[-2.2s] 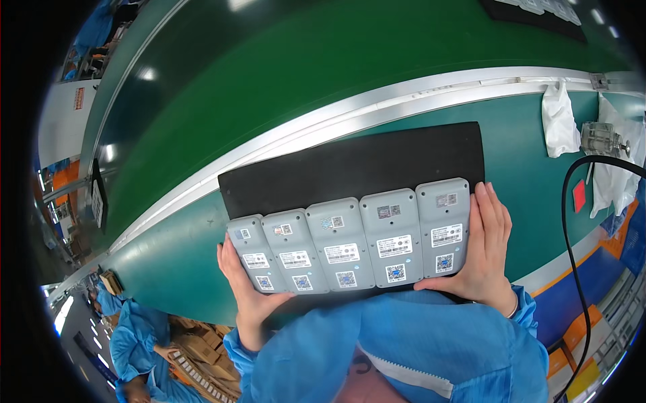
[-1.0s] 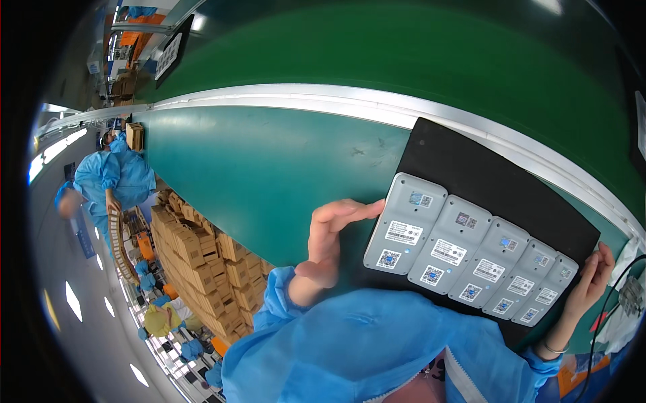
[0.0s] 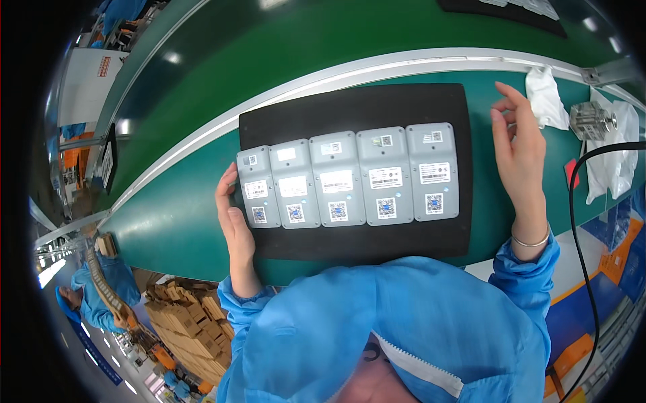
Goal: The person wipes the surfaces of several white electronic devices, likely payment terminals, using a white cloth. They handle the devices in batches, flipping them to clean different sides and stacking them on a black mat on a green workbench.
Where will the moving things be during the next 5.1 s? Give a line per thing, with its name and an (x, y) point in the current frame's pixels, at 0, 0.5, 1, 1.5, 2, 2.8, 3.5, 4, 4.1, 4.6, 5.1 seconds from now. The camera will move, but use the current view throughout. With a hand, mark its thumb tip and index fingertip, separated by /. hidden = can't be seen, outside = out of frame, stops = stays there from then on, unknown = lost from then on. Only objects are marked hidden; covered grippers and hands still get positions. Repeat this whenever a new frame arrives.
batch of white payment terminals: (338, 179) (334, 182) (330, 181) (314, 181) (333, 193) (325, 239) (307, 227) (319, 204) (318, 202) (365, 196) (372, 190)
left hand: (231, 209)/(235, 168) (286, 232)/(254, 168) (331, 226)/(299, 164) (366, 229)/(303, 155) (305, 260)/(293, 142) (310, 283)/(291, 191) (320, 270)/(300, 162) (320, 237)/(292, 175) (319, 233)/(295, 177) (368, 243)/(361, 213) (293, 187)/(259, 133)
right hand: (497, 113)/(498, 87) (422, 219)/(416, 167) (386, 217)/(388, 156) (346, 187)/(373, 110) (339, 233)/(358, 141) (377, 252)/(389, 179) (346, 251)/(330, 144) (367, 277)/(384, 225) (360, 258)/(356, 227) (427, 179)/(441, 135) (406, 229)/(398, 206)

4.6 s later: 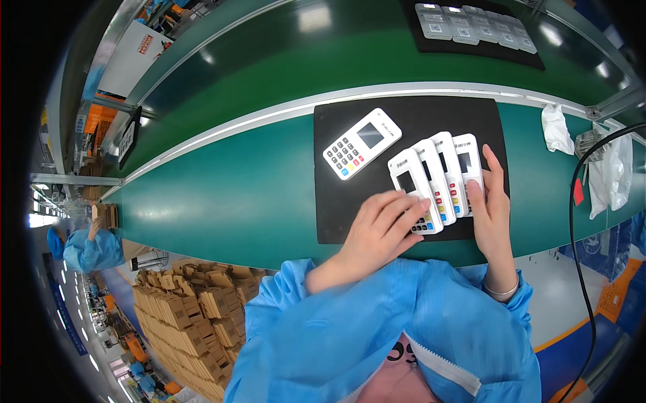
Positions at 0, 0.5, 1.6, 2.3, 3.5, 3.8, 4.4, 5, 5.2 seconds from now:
batch of white payment terminals: (432, 183) (434, 181) (417, 187) (232, 155) (194, 82) stops
batch of white payment terminals: (476, 27) (476, 27) (476, 27) (476, 27) (428, 89) (396, 198) (419, 166) (418, 140) (399, 131)
black mat: (411, 169) (411, 169) (411, 169) (242, 137) (198, 84) stops
black mat: (471, 32) (471, 32) (471, 32) (471, 32) (424, 95) (394, 183) (397, 178) stops
left hand: (415, 239)/(423, 201) (354, 179)/(338, 122) (336, 216)/(310, 177) (239, 195)/(214, 183) (258, 115)/(259, 110) (254, 126)/(255, 123) (356, 250)/(352, 208) (383, 249)/(362, 204) (349, 249)/(304, 200)
right hand: (475, 179)/(486, 148) (455, 222)/(454, 198) (530, 179)/(534, 154) (341, 140)/(325, 111) (409, 177)/(416, 170) (341, 262)/(337, 253) (444, 256)/(495, 199) (489, 212)/(498, 184) (502, 187)/(496, 167)

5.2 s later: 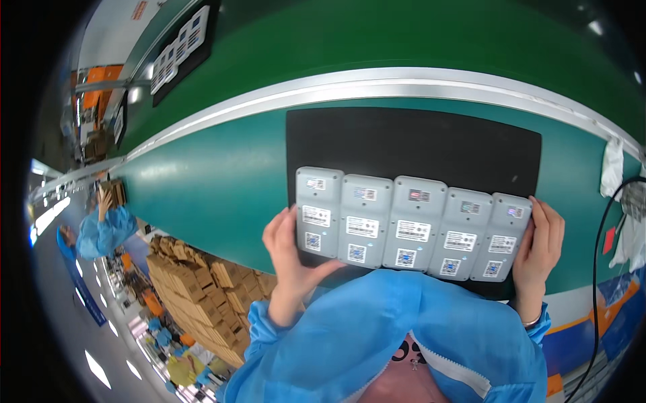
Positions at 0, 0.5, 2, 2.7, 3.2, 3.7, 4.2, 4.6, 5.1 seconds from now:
batch of white payment terminals: (414, 225) (423, 220) (412, 231) (406, 205) (457, 207) (424, 308) (404, 301) (394, 257) (425, 252)
left hand: (348, 259)/(295, 212) (307, 270)/(288, 209) (361, 256)/(341, 196) (403, 265)/(375, 189) (423, 230)/(405, 161) (408, 329)/(402, 283) (385, 336)/(382, 218) (307, 233)/(334, 150) (392, 213)/(395, 147)
right hand: (533, 222)/(534, 199) (544, 213)/(542, 189) (469, 269)/(496, 219) (427, 278)/(482, 186) (474, 241)/(465, 193) (415, 269)/(479, 266) (421, 278)/(463, 245) (408, 274)/(433, 212) (422, 271)/(482, 217)

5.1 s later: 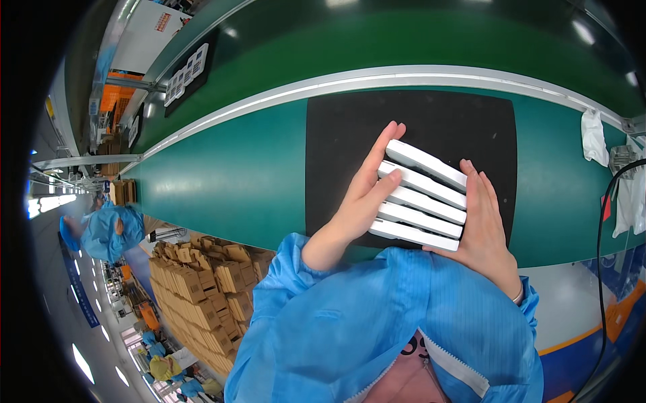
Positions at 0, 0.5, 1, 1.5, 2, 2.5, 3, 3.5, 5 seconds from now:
white cloth: (593, 137) (593, 137) (600, 142) outside hidden (497, 173) (461, 191) (457, 187) (573, 144)
red eraser pad: (606, 208) (606, 208) (606, 208) (606, 208) (606, 208) (606, 208) (606, 208) (606, 208) (474, 189)
left hand: (391, 165)/(393, 125) (384, 184)/(374, 134) (389, 184)/(376, 135) (387, 182)/(375, 136) (381, 262)/(378, 143) (412, 247)/(407, 143) (420, 241)/(420, 146) (423, 237)/(422, 144) (409, 237)/(403, 144)
right hand: (425, 244)/(469, 169) (437, 249)/(462, 170) (611, 151)/(607, 143) (641, 174)/(642, 167) (639, 165)/(638, 154) (508, 182)/(502, 169) (468, 216)/(454, 198) (463, 214)/(447, 192) (477, 186)/(483, 174)

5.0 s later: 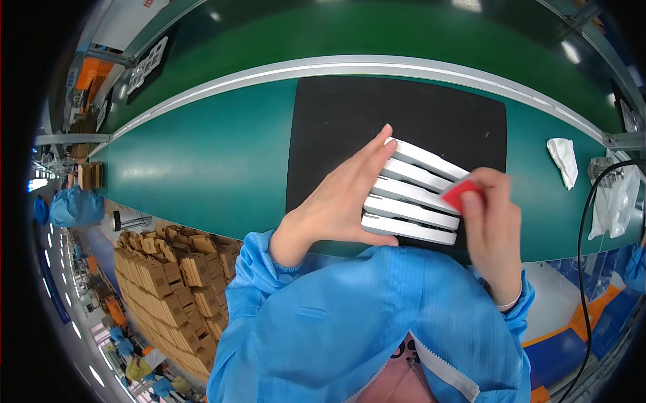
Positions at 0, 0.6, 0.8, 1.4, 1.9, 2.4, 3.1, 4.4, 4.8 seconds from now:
batch of white payment terminals: (417, 193) (410, 199) (409, 198) (416, 205) (419, 204) (427, 202) (416, 205) (424, 204) (432, 204)
red eraser pad: (462, 194) (443, 206) (425, 198) (436, 209) (445, 207) (536, 197) (449, 203) (471, 209) (538, 205)
left hand: (389, 240)/(394, 141) (399, 241)/(406, 151) (400, 240)/(407, 150) (399, 248)/(409, 159) (404, 246)/(414, 160) (405, 243)/(413, 159) (401, 248)/(411, 157) (404, 246)/(417, 163) (407, 247)/(414, 158)
right hand: (469, 193)/(475, 181) (426, 202)/(443, 194) (413, 197)/(428, 188) (422, 207)/(437, 196) (428, 202)/(445, 195) (517, 198)/(527, 188) (447, 204)/(451, 192) (469, 210)/(476, 194) (571, 196)/(583, 176)

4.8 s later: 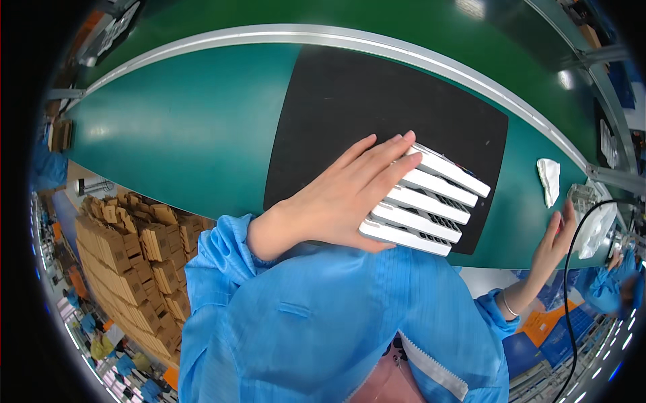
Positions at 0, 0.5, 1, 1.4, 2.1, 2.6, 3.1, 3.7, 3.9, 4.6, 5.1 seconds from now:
batch of white payment terminals: (425, 201) (418, 192) (416, 190) (422, 185) (419, 195) (421, 190) (344, 147) (337, 143) (359, 134) (386, 161) (392, 166)
white cloth: (548, 180) (548, 180) (547, 170) (379, 190) (559, 221) stops
red eraser pad: (526, 218) (569, 223) stops
left hand: (391, 242)/(416, 151) (379, 236)/(404, 127) (380, 234)/(395, 121) (378, 235)/(406, 130) (380, 235)/(406, 131) (384, 238)/(406, 126) (322, 206)/(322, 83) (324, 191)/(273, 109) (354, 196)/(304, 119) (311, 194)/(345, 93) (332, 201)/(407, 111)
right hand: (553, 215)/(566, 199) (416, 240)/(489, 166) (552, 185)/(560, 187) (391, 208)/(393, 191) (470, 247)/(526, 181) (421, 237)/(485, 166) (350, 207)/(365, 71) (438, 140)/(442, 109) (381, 196)/(420, 118) (422, 232)/(475, 161) (405, 224)/(444, 149)

